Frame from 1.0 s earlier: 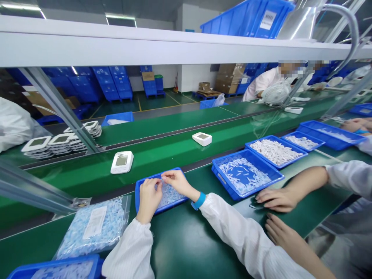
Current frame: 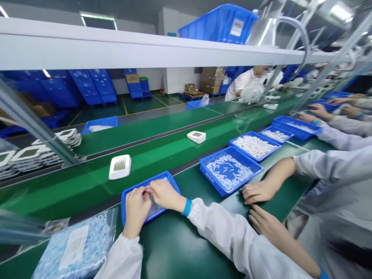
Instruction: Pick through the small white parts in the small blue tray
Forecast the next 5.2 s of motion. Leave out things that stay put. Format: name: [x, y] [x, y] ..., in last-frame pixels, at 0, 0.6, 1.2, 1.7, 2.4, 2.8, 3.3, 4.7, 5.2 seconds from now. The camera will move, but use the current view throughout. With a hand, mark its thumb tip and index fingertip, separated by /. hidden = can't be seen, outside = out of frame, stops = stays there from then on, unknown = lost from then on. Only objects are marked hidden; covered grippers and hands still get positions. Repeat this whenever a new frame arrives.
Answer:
right hand: [150, 190]/[151, 193] [153, 195]/[154, 192] [154, 197]/[153, 194] [148, 188]/[151, 193] [148, 187]/[154, 193] [149, 187]/[153, 192] [154, 192]/[150, 194] [146, 188]/[152, 196] [148, 183]/[152, 195]

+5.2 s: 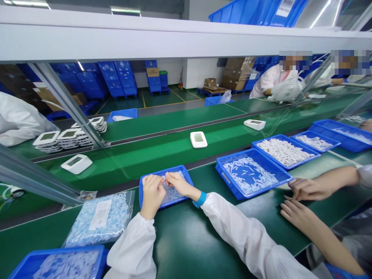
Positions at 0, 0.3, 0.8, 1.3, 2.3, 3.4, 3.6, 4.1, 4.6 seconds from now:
small white plastic part: [164, 178] [164, 178] [162, 178] [166, 179] [280, 166] hidden hidden hidden hidden
left hand: [160, 180]/[165, 183] [159, 180]/[165, 183] [158, 181]/[165, 184] [162, 181]/[167, 184] [164, 182]/[166, 180] [153, 184]/[156, 186] [160, 179]/[163, 175] [164, 176]/[162, 174] [166, 177]/[166, 176]
right hand: [167, 173]/[168, 184] [164, 174]/[168, 184] [163, 177]/[168, 187] [167, 172]/[170, 183] [276, 166]/[269, 162] [177, 176]/[177, 181] [170, 175]/[167, 179] [163, 181]/[164, 184] [166, 176]/[166, 179]

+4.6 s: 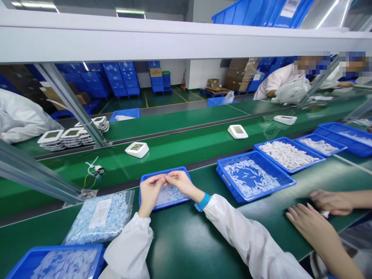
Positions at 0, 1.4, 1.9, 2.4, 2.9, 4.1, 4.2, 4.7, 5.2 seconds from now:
left hand: [165, 178]/[165, 177] [164, 181]/[168, 182] [162, 183]/[167, 187] [162, 184]/[167, 188] [163, 183]/[168, 187] [161, 185]/[168, 187] [162, 185]/[168, 186] [164, 180]/[168, 179] [163, 180]/[166, 184]
right hand: [165, 177]/[166, 180] [166, 176]/[172, 183] [168, 180]/[170, 186] [168, 182]/[168, 186] [164, 177]/[169, 184] [167, 179]/[172, 187] [167, 180]/[172, 188] [168, 175]/[171, 183] [168, 175]/[169, 183]

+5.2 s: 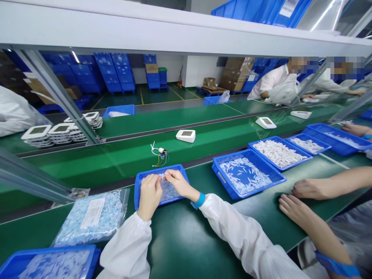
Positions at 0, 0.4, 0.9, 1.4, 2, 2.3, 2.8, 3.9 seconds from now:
left hand: [159, 178]/[162, 182] [158, 181]/[164, 182] [158, 183]/[164, 183] [158, 184]/[164, 185] [163, 180]/[164, 178] [154, 181]/[155, 184] [147, 189]/[151, 192] [150, 182]/[154, 183]
right hand: [164, 173]/[165, 181] [164, 175]/[166, 183] [163, 176]/[168, 184] [162, 178]/[166, 185] [166, 173]/[168, 181] [218, 167]/[213, 165] [184, 177]/[181, 179] [164, 178]/[160, 178]

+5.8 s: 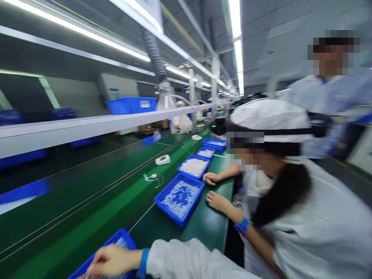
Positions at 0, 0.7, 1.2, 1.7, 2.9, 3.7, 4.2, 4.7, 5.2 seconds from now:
left hand: [104, 258]/[107, 256] outside unknown

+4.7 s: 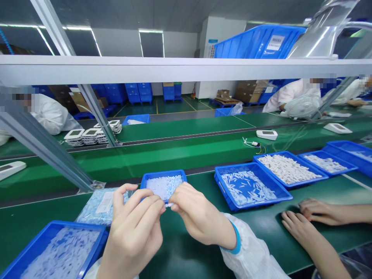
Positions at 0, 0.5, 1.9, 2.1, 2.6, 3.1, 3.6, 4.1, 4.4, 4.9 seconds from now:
small white plastic part: hidden hidden hidden hidden hidden [158, 178] [162, 180] [164, 178] stops
left hand: [156, 207]/[168, 210] [160, 213]/[172, 213] [145, 181]/[152, 181] [152, 184]/[157, 182] [155, 186]/[159, 187] [156, 181]/[160, 181] [163, 181]/[161, 174] [166, 182]/[166, 179] [163, 180]/[167, 179] [164, 178]/[166, 179]
right hand: [175, 206]/[168, 212] [180, 209]/[174, 221] unknown

